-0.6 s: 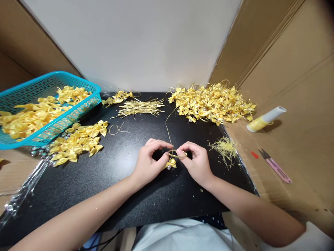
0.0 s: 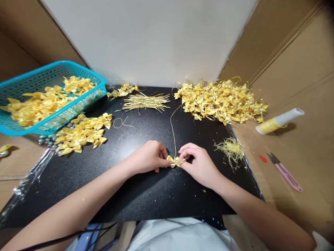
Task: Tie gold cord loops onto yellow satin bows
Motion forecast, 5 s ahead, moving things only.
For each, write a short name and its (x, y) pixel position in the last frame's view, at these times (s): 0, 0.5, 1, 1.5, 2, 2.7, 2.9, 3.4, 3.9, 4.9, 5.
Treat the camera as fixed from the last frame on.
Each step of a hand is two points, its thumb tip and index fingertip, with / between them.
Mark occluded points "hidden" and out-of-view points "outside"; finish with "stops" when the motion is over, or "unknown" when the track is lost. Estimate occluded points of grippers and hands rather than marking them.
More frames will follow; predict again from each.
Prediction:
yellow satin bow with silver bell: (174, 162) (177, 153) (177, 151) (178, 150) (177, 154) (172, 151) (163, 137) (133, 110) (125, 100) (158, 159) (163, 161)
thin gold cord: (175, 146) (175, 140) (176, 138) (175, 138) (174, 141) (179, 143) (174, 151) (161, 127) (163, 120) (179, 141) (180, 141)
left hand: (174, 164)/(168, 165) (179, 157)/(173, 158) (183, 159)/(177, 156) (181, 153)/(174, 157) (179, 157)/(172, 162) (172, 153)/(169, 157) (161, 138)/(158, 142) (134, 111)/(130, 116) (128, 103)/(123, 104) (157, 167)/(159, 160) (164, 164)/(162, 161)
right hand: (180, 161)/(180, 164) (181, 154)/(181, 157) (180, 154)/(182, 158) (181, 152)/(181, 157) (181, 153)/(176, 150) (177, 157)/(185, 168) (179, 160)/(193, 172) (189, 144)/(189, 154) (190, 134)/(190, 136) (191, 130)/(195, 133) (192, 130)/(197, 131)

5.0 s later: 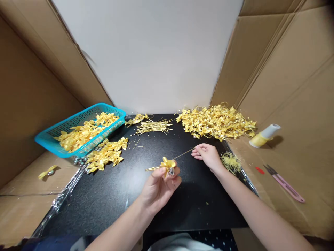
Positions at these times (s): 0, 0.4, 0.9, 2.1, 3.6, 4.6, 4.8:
yellow satin bow with silver bell: (168, 167) (163, 157) (183, 199) (175, 157) (173, 161) stops
thin gold cord: (182, 155) (182, 148) (185, 177) (168, 157) (172, 176) (169, 174) (167, 171)
left hand: (168, 167)/(168, 168) (164, 157)/(156, 163) (186, 199)/(176, 200) (174, 158)/(167, 163) (174, 163)/(169, 167) stops
right hand: (192, 147)/(196, 148) (200, 145)/(205, 141) (191, 146)/(193, 150) (182, 164)/(182, 167) (182, 168)/(184, 171) (180, 166)/(182, 169) (179, 165)/(182, 168)

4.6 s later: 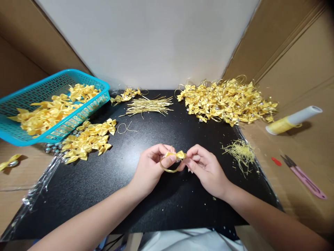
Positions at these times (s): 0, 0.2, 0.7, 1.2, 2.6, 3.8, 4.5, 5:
thin gold cord: (170, 170) (168, 166) (166, 154) (165, 152) (167, 164) (164, 160) (164, 154) (166, 154)
right hand: (184, 159)/(187, 164) (184, 158)/(186, 162) (189, 158)/(189, 161) (189, 155)/(188, 159) (186, 157)/(187, 160) (191, 158)/(190, 164) stops

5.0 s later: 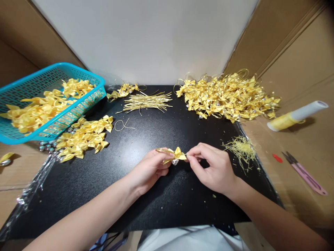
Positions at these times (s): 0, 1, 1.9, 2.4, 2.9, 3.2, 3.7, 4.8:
yellow satin bow with silver bell: (176, 155) (177, 154) (176, 151) (176, 150) (177, 151) (177, 149) (174, 145) (174, 143)
thin gold cord: (164, 151) (164, 152) (168, 158) (175, 159) (174, 154) (176, 153) (189, 143) (192, 146)
left hand: (177, 157)/(167, 159) (178, 157)/(169, 159) (179, 154)/(171, 158) (178, 154)/(174, 159) (179, 156)/(176, 159) (180, 151)/(175, 154) (175, 147)/(171, 151) (174, 145)/(166, 151)
right hand: (192, 155)/(190, 161) (181, 157)/(183, 159) (181, 151)/(180, 153) (183, 156)/(179, 156) (182, 153)/(180, 155) (188, 153)/(183, 157) (208, 135)/(206, 134) (222, 126)/(218, 127)

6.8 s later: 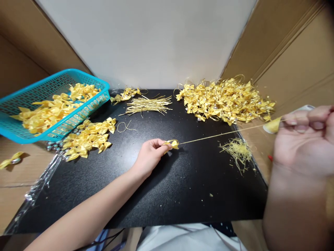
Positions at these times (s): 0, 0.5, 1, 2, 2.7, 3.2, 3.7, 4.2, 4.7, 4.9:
yellow satin bow with silver bell: (172, 144) (174, 143) (180, 149) (181, 149) (181, 148) (181, 149) (181, 151) stops
thin gold cord: (219, 135) (220, 135) (174, 141) (173, 137) (173, 139) (173, 139) (172, 141) stops
left hand: (173, 146)/(165, 150) (175, 145)/(170, 149) (180, 153)/(178, 154) (176, 153)/(175, 155) (175, 153)/(174, 156) (174, 153)/(174, 157) (176, 155)/(175, 158) (175, 153)/(174, 159) (177, 155)/(175, 158) (177, 156)/(175, 158)

